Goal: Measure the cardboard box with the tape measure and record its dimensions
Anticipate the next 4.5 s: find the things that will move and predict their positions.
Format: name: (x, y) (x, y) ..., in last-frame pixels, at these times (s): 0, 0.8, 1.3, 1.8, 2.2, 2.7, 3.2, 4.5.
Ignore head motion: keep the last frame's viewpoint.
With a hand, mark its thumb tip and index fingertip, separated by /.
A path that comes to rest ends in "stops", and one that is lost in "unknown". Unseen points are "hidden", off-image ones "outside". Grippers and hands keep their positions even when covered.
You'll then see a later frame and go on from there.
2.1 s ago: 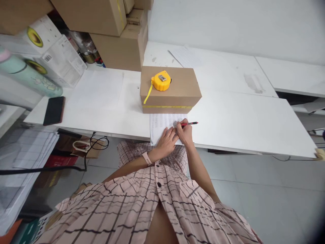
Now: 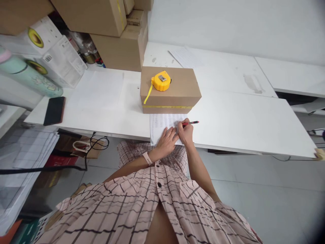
yellow tape measure: (161, 81) (161, 81) (161, 81) (161, 81) (162, 79) (174, 94) (120, 75) (148, 123)
red and black pen: (188, 123) (177, 125) stops
right hand: (181, 122)/(183, 126) (188, 127)/(184, 120) (188, 127)/(184, 122) (187, 126)/(184, 122) (189, 125)/(187, 121) (187, 87)/(183, 99) (206, 74)/(209, 80) (187, 60)/(185, 71)

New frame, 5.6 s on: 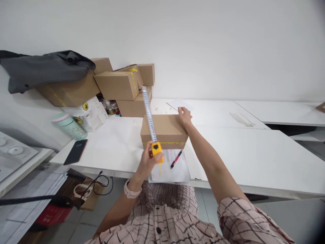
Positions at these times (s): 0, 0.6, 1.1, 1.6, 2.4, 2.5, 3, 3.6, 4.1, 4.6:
yellow tape measure: (157, 152) (140, 129) (170, 159) (173, 168) (165, 170) (161, 172) (162, 175) (162, 176) (158, 165) (156, 121)
cardboard box with yellow tape stripe: (164, 131) (167, 128) (165, 124) (164, 123) (164, 121) (163, 123) (166, 133) (169, 131) stops
left hand: (162, 152)/(157, 145) (140, 124)/(141, 123) (174, 159)/(171, 152) (178, 168)/(175, 162) (170, 175)/(164, 162) (167, 177)/(161, 165) (166, 184)/(163, 169) (168, 187)/(162, 162) (164, 172)/(153, 151) (161, 125)/(159, 114)
right hand: (180, 108)/(178, 111) (179, 109)/(181, 115) (177, 104)/(177, 112) (172, 105)/(175, 114) (174, 104)/(176, 109) (173, 106)/(175, 110) (174, 133)/(176, 131) (168, 138)/(166, 135) (172, 157)/(175, 159) (179, 161)/(177, 159)

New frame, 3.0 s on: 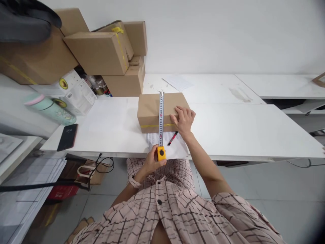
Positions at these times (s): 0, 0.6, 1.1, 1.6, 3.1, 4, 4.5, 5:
yellow tape measure: (161, 154) (162, 155) (157, 145) (152, 100) (158, 101) (155, 101) stops
red and black pen: (173, 138) (173, 138) (175, 140) (177, 141) (190, 138) (188, 134) stops
left hand: (167, 161)/(162, 149) (168, 164)/(160, 142) (164, 152)/(152, 132) (158, 104)/(156, 91) (163, 106)/(161, 95) (180, 156)/(180, 143) stops
right hand: (173, 112)/(174, 110) (168, 117)/(165, 115) (171, 137)/(173, 139) (177, 140)/(175, 138) (180, 133)/(181, 136) (179, 134)/(183, 138) stops

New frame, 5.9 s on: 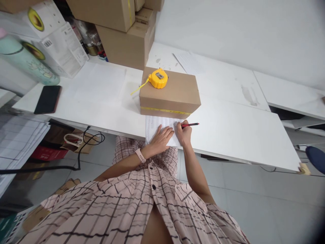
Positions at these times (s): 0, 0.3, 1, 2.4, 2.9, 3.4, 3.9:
yellow tape measure: (158, 79) (158, 79) (158, 79) (171, 94) (167, 103) (158, 94) (121, 71)
red and black pen: (188, 125) (188, 125) (188, 125) (176, 132) stops
left hand: (169, 144)/(174, 132) (169, 144)/(174, 132) (169, 144)/(174, 132) (177, 98)/(172, 78) (172, 104)/(171, 93) (158, 91)/(161, 82) (120, 61)/(126, 68)
right hand: (179, 122)/(180, 127) (178, 123)/(180, 127) (179, 122)/(181, 127) (191, 119)/(186, 115) (190, 95)/(182, 100) (198, 83)/(196, 89) (192, 83)/(195, 83)

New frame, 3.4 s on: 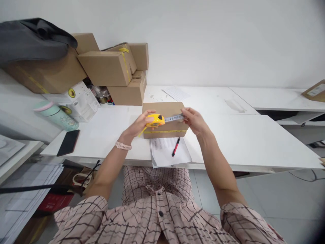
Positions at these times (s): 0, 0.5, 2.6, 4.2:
yellow tape measure: (156, 120) (127, 110) (163, 155) (144, 134)
left hand: (155, 118)/(156, 112) (127, 105)/(130, 107) (165, 154)/(168, 149) (151, 136)/(144, 129)
right hand: (181, 108)/(183, 112) (181, 107)/(183, 107) (169, 101)/(168, 102) (191, 102)/(185, 103)

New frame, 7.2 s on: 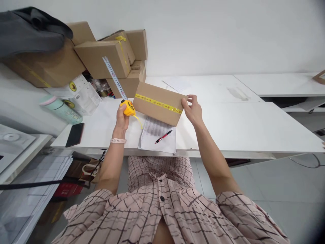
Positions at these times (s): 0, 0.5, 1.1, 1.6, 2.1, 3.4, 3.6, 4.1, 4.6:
yellow tape measure: (128, 108) (134, 117) (153, 152) (157, 157) (152, 98) (156, 103) stops
cardboard box with yellow tape stripe: (158, 104) (159, 106) (167, 106) stops
red and black pen: (164, 137) (164, 137) (164, 137) (164, 137) (167, 138) (194, 132) (193, 133) (190, 129) (190, 130)
left hand: (125, 104)/(127, 104) (136, 115)/(133, 112) (155, 161)/(156, 145) (161, 165)/(153, 141) (157, 104)/(151, 89) (187, 154)/(184, 141) (185, 154)/(184, 141) (185, 151)/(185, 141) (185, 151)/(184, 141)
right hand: (182, 98)/(184, 97) (181, 102)/(184, 98) (207, 109)/(201, 100) (177, 137)/(173, 133) (166, 133)/(167, 136) (195, 125)/(186, 127) (181, 130)/(182, 133) (181, 129)/(185, 133) (182, 129)/(185, 133)

